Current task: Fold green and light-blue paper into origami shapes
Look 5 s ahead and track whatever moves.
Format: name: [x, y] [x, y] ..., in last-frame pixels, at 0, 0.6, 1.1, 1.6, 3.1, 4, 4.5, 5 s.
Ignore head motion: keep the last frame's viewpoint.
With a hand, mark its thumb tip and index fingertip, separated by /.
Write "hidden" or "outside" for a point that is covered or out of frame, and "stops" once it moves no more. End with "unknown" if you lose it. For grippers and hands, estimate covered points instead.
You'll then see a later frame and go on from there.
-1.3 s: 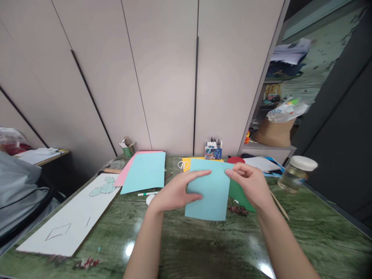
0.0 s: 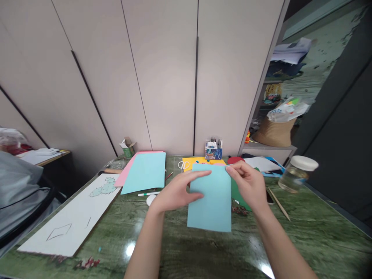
light-blue paper sheet: [210, 197] [211, 197] [210, 192] [210, 193] [188, 190] [207, 196] [203, 193] [192, 182]
left hand: [202, 195]/[213, 172] [201, 194]/[211, 170] [201, 189]/[207, 166] [197, 175]/[190, 150] [174, 158]/[173, 166] [201, 170]/[201, 174] [196, 170]/[195, 172] [182, 163]/[180, 166]
right hand: [228, 168]/[229, 174] [226, 168]/[233, 179] [223, 169]/[232, 181] [215, 179]/[221, 188] [212, 189]/[215, 195] [209, 177]/[208, 182] [217, 182]/[218, 186] [226, 180]/[227, 185]

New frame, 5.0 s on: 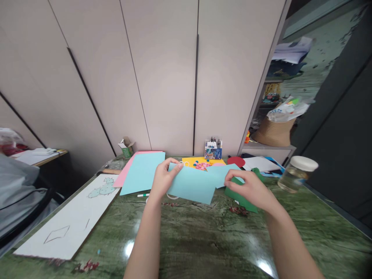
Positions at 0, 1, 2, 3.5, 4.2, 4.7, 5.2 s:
light-blue paper sheet: [192, 184] [212, 200] [223, 181] [207, 196] [210, 185] [207, 182] [204, 192]
left hand: [183, 165]/[180, 168] [209, 188]/[211, 188] [187, 178]/[190, 180] [203, 182]/[205, 183] [191, 181]/[194, 185] [181, 173]/[185, 174] [199, 181]/[202, 185]
right hand: [228, 182]/[228, 187] [211, 189]/[212, 192] [238, 172]/[238, 176] [209, 182]/[209, 183] [222, 172]/[222, 175] [217, 172]/[216, 175] [210, 177]/[211, 179]

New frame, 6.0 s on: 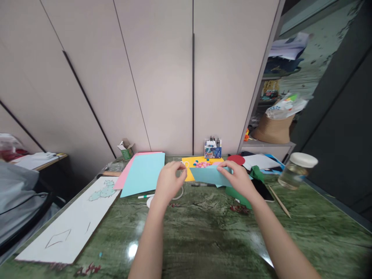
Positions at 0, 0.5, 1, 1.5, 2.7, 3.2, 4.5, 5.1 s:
light-blue paper sheet: [212, 177] [203, 189] [203, 192] [196, 186] [208, 197] [221, 191] [228, 190] [214, 190]
left hand: [185, 172]/[187, 170] [197, 183]/[195, 183] [202, 183]/[197, 185] [192, 177]/[189, 180] [202, 186]/[205, 188] [188, 179]/[190, 182] [190, 179]/[192, 180] [205, 179]/[206, 180]
right hand: [220, 168]/[219, 169] [209, 177]/[208, 177] [210, 182]/[209, 183] [221, 177]/[221, 178] [210, 184]/[207, 188] [223, 177]/[222, 180] [231, 177]/[229, 180] [220, 178]/[216, 178]

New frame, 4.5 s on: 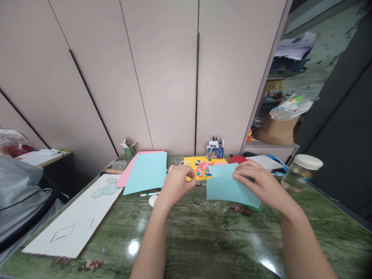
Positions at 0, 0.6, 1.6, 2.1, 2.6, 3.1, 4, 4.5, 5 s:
light-blue paper sheet: [231, 191] [217, 190] [207, 182] [212, 190] [213, 194] [201, 182] [213, 194] [222, 188] [219, 180]
left hand: [193, 178]/[195, 180] [208, 179]/[210, 180] [199, 175]/[198, 178] [209, 181]/[208, 184] [208, 179]/[208, 182] [190, 170]/[191, 173] [207, 184]/[207, 187] [189, 178]/[191, 181] [199, 172]/[199, 169]
right hand: [235, 178]/[233, 180] [223, 178]/[220, 178] [235, 176]/[233, 178] [216, 181]/[212, 181] [219, 181]/[217, 184] [231, 179]/[232, 182] [213, 184]/[212, 186] [231, 176]/[231, 179] [233, 171]/[232, 174]

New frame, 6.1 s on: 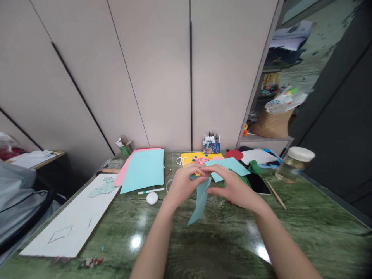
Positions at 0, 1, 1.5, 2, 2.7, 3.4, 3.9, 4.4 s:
light-blue paper sheet: [201, 198] [209, 204] [208, 211] [207, 213] [210, 216] [208, 220] [211, 224] [212, 209]
left hand: [206, 178]/[207, 179] [208, 186]/[209, 187] [207, 185]/[208, 188] [207, 185]/[209, 188] [209, 184]/[211, 189] [209, 189]/[211, 193] [211, 187]/[211, 191] [203, 182]/[203, 184]
right hand: [207, 190]/[201, 171] [212, 185]/[210, 185] [213, 185]/[211, 186] [214, 185]/[213, 189] [215, 184]/[215, 188] [215, 189]/[214, 193] [217, 188]/[217, 192] [219, 181]/[221, 186]

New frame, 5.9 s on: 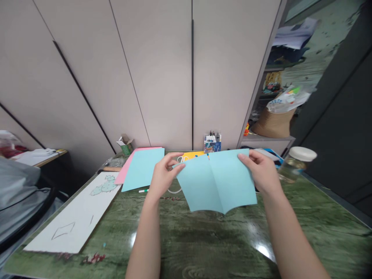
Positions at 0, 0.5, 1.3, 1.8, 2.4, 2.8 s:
light-blue paper sheet: [216, 183] [218, 175] [219, 172] [207, 161] [210, 158] [211, 160]
left hand: [185, 164]/[184, 156] [189, 166]/[191, 156] [194, 169]/[192, 153] [184, 160]/[183, 153] [190, 167]/[188, 155] [189, 168]/[187, 154]
right hand: [238, 156]/[240, 161] [245, 152]/[244, 154] [253, 151]/[255, 163] [237, 160]/[237, 147] [243, 152]/[244, 157] [246, 152]/[249, 157]

